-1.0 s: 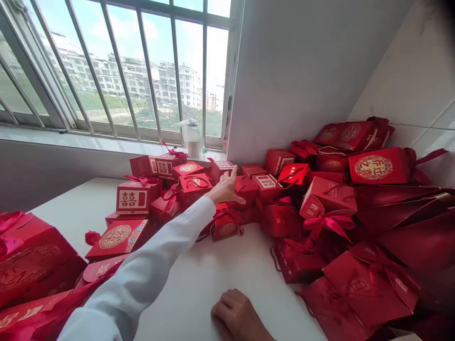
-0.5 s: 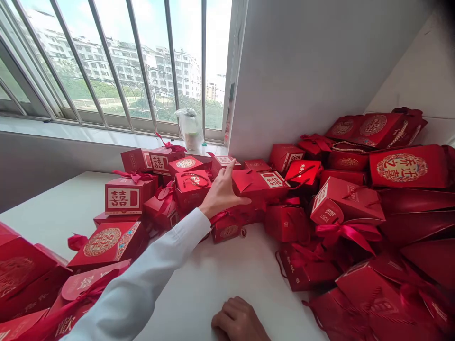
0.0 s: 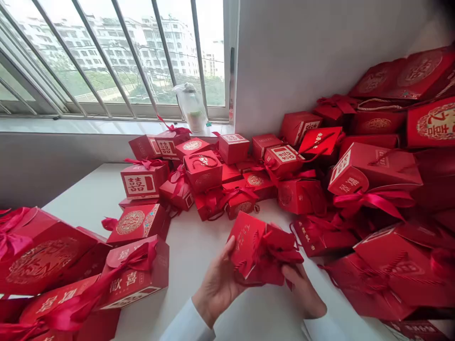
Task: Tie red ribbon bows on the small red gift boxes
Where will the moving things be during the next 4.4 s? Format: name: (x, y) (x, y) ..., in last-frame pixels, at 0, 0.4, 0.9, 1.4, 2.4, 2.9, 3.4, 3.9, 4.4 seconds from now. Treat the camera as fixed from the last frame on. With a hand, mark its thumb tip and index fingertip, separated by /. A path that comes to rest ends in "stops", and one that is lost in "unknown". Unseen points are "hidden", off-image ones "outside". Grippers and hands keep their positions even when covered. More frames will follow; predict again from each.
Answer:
left hand: (238, 238)/(253, 241) (239, 257)/(252, 279) (242, 238)/(236, 223) (215, 240)/(216, 240) (244, 231)/(242, 235) (241, 228)/(239, 236) (250, 222)/(239, 229) (242, 226)/(246, 224) (242, 222)/(248, 228)
right hand: (279, 261)/(271, 240) (279, 238)/(269, 232) (279, 240)/(272, 228) (271, 233)/(268, 231) (271, 245)/(272, 247) (269, 266)/(276, 283) (268, 273)/(279, 297) (272, 266)/(274, 284) (261, 268)/(265, 276)

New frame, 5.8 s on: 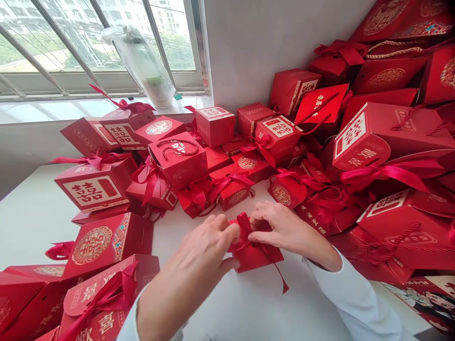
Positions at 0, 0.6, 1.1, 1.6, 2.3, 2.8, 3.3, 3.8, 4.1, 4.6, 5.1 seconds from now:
left hand: (234, 255)/(236, 246) (246, 250)/(242, 260) (253, 269)/(245, 301) (239, 263)/(224, 287) (251, 278)/(244, 307) (256, 282)/(255, 308) (253, 282)/(251, 308) (253, 280)/(250, 306) stops
right hand: (252, 235)/(259, 236) (254, 230)/(262, 236) (252, 232)/(269, 235) (258, 225)/(259, 236) (273, 225)/(269, 233) (273, 222)/(267, 213) (274, 222)/(277, 210) (279, 234)/(272, 238) (264, 230)/(262, 225) (262, 231)/(259, 227) (265, 232)/(262, 225)

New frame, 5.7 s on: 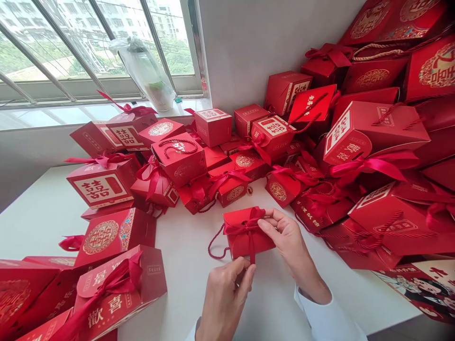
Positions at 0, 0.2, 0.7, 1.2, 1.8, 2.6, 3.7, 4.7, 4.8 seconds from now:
small red gift box with ribbon bow and cord handles: (248, 232) (248, 232) (249, 233) (251, 235) (248, 235) (255, 237) (247, 241) (257, 220) (254, 220)
left hand: (252, 265)/(249, 286) (252, 265)/(249, 286) (251, 268)/(247, 291) (229, 232)/(225, 222) (227, 220)/(234, 217) (260, 262)/(260, 213) (225, 241)/(217, 237) (250, 250)/(235, 208) (255, 252)/(236, 203)
right hand: (258, 218)/(254, 214) (258, 218)/(255, 214) (262, 221)/(262, 213) (271, 233)/(272, 218) (272, 249)/(268, 253) (295, 262)/(293, 262) (260, 220)/(257, 223) (270, 208)/(269, 212) (270, 211)/(266, 211)

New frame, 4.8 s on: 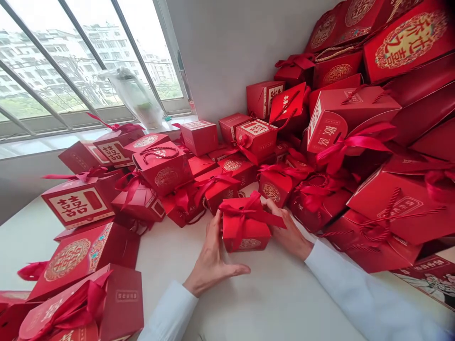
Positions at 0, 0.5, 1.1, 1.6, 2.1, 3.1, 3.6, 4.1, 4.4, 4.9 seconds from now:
small red gift box with ribbon bow and cord handles: (245, 224) (240, 223) (240, 217) (239, 220) (241, 230) hidden (257, 211) (246, 221) (246, 219) (245, 215)
left hand: (249, 263)/(224, 207) (242, 239)/(220, 213) (238, 243)/(219, 220) (214, 220)/(210, 227) unknown
right hand: (263, 213)/(259, 213) (260, 213)/(255, 207) (255, 230)/(250, 208) (270, 202)/(267, 206) (285, 168)/(278, 174) unknown

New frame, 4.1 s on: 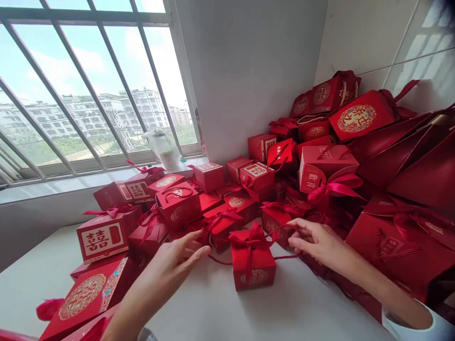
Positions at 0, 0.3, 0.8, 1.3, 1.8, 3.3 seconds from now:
left hand: (209, 247)/(205, 235) (220, 240)/(225, 227) (231, 238)/(238, 234) (232, 235)/(238, 231) (238, 238)/(249, 233) unknown
right hand: (288, 241)/(284, 234) (291, 242)/(281, 231) (276, 247)/(270, 250) (277, 266)/(264, 275) (260, 257)/(260, 245) (280, 239)/(272, 231)

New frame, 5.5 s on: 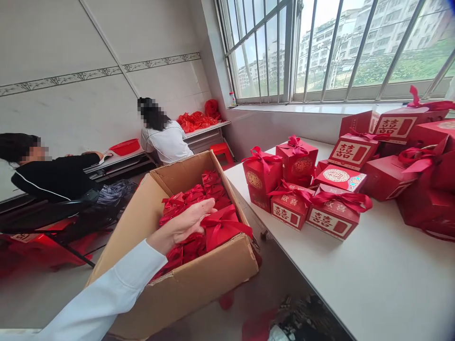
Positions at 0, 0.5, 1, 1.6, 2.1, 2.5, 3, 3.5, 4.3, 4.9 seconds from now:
small red gift box with ribbon bow and cord handles: (222, 229) (212, 228) hidden hidden hidden hidden hidden hidden hidden hidden

